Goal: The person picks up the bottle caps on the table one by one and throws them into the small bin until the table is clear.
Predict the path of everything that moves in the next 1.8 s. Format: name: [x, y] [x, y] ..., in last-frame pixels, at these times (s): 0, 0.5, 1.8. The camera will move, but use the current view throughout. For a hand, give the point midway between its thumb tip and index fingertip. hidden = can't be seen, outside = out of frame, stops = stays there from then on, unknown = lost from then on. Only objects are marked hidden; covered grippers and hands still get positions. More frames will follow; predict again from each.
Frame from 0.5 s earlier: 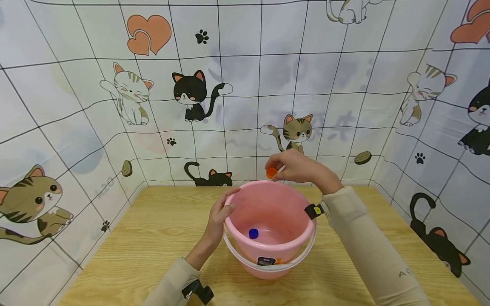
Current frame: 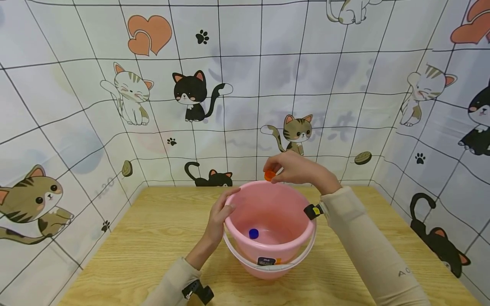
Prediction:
right hand: [271, 178] [272, 180] [284, 180]

